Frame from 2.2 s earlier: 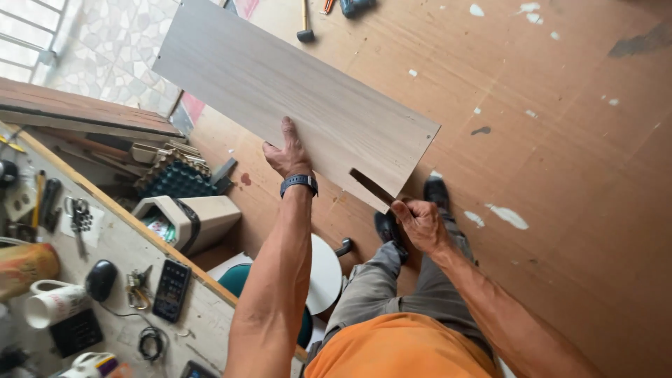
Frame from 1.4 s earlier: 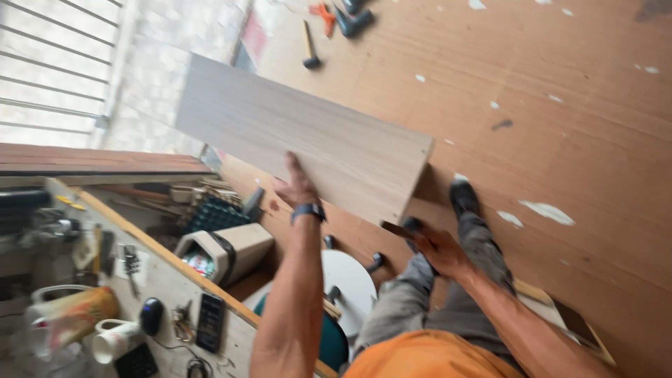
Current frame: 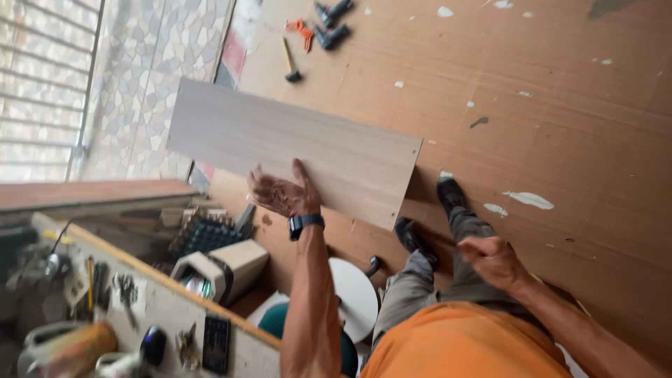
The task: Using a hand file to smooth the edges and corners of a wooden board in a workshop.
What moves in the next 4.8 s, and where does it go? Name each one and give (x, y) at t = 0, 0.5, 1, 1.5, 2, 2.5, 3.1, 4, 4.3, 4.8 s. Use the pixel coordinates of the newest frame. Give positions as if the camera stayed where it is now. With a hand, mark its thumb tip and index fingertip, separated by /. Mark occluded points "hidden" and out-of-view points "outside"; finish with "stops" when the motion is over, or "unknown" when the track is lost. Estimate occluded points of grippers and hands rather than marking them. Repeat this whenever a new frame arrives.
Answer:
flat hand file with green handle: (454, 245) (549, 231) (524, 243) (513, 246) (437, 239) (403, 235) (387, 215) (448, 267) (481, 231) (413, 228)
left hand: (297, 161)/(263, 166) (445, 282)/(433, 286) (394, 232)/(370, 195) (400, 241)/(370, 225) (329, 223)/(329, 205) (319, 192)/(325, 195) (317, 188)/(325, 192) (321, 190)/(288, 200) (431, 295)/(422, 288) (321, 193)/(325, 202)
right hand: (463, 257)/(459, 257) (561, 238)/(554, 267) (535, 251)/(528, 277) (525, 258)/(517, 276) (447, 242)/(453, 254) (417, 236)/(436, 253) (405, 226)/(428, 242) (462, 269)/(470, 280) (490, 238)/(494, 257) (424, 227)/(437, 246)

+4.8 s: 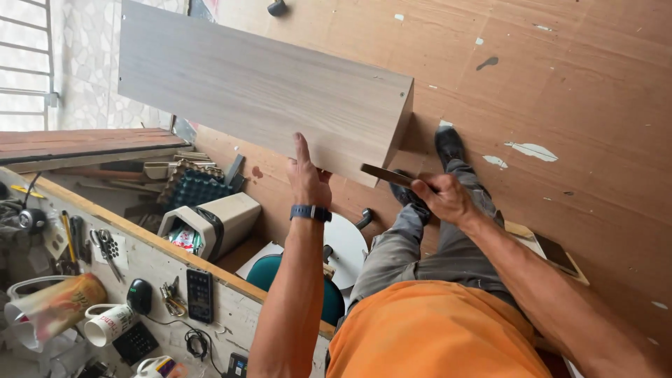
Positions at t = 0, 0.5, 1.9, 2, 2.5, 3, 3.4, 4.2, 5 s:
flat hand file with green handle: (403, 181) (388, 176) (389, 184) (394, 185) (394, 108) (397, 105) (402, 96) (475, 157) (473, 151)
left hand: (300, 140)/(308, 149) (298, 136)/(301, 151) (303, 136)/(308, 149) (302, 136)/(309, 149) (303, 138)/(309, 150) (302, 138)/(306, 151) (299, 137)/(303, 155) (412, 132)/(392, 73) (402, 186)/(421, 153)
right hand: (415, 180)/(428, 200) (397, 170)/(413, 188) (405, 186)/(423, 209) (407, 185)/(429, 207) (412, 125)/(431, 155) (404, 129)/(419, 148) (416, 110)/(415, 126) (490, 169)/(494, 193) (466, 182)/(480, 192)

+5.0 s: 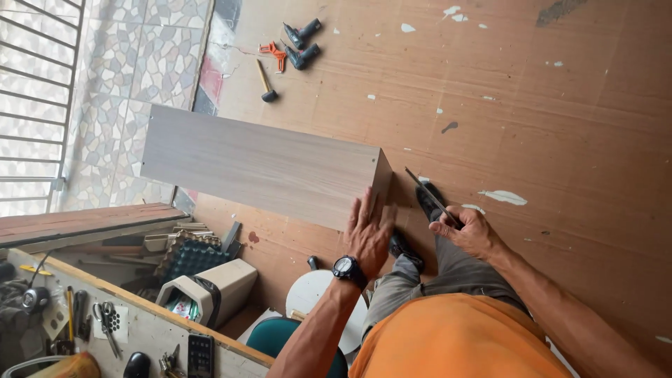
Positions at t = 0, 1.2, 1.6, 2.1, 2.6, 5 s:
flat hand file with green handle: (434, 200) (493, 116) (485, 111) (471, 121) (461, 190) outside
left hand: (382, 233)/(393, 205) (383, 146)/(378, 144) (379, 181)/(344, 163) (429, 307)/(439, 322) (438, 324)/(441, 313) (407, 325)/(402, 318)
right hand: (433, 225)/(446, 232) (512, 112)/(513, 133) (507, 97)/(532, 102) (491, 110)/(509, 105) (477, 192)/(476, 202) outside/(182, 363)

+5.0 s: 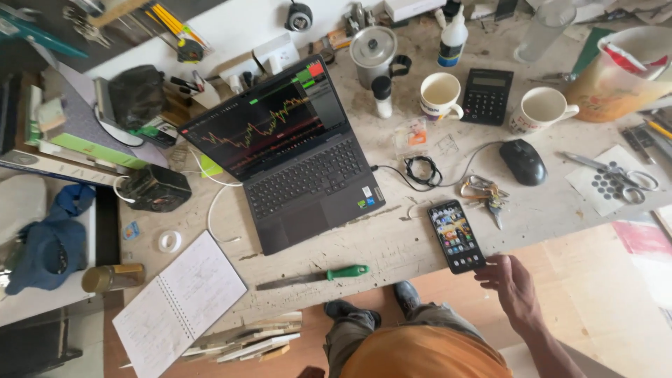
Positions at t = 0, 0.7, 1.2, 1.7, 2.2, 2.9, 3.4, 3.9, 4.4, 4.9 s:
left hand: (313, 365)/(320, 363) outside outside outside outside outside outside outside outside outside
right hand: (507, 256)/(487, 260) (487, 263)/(475, 246) (492, 250)/(481, 239) (493, 248)/(483, 242) (489, 253)/(479, 246) (483, 264)/(472, 257) (484, 258)/(474, 250) (527, 255)/(523, 257) (499, 267)/(497, 275) (469, 282)/(458, 272)

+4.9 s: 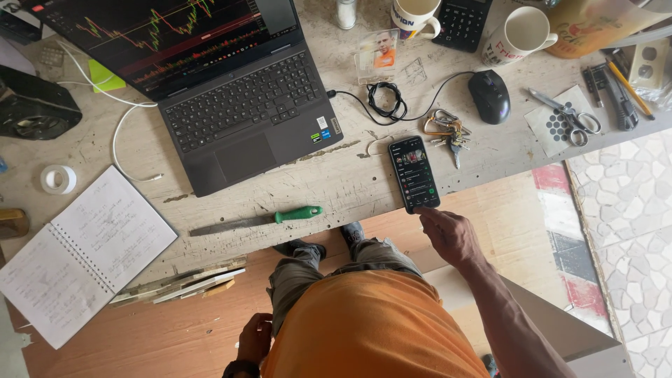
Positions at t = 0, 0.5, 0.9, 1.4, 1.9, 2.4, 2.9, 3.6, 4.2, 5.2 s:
right hand: (427, 220)/(417, 211) (427, 220)/(418, 210) (438, 199)/(431, 190) (417, 201)/(408, 186) (449, 188)/(441, 176) (447, 190)/(439, 179) stops

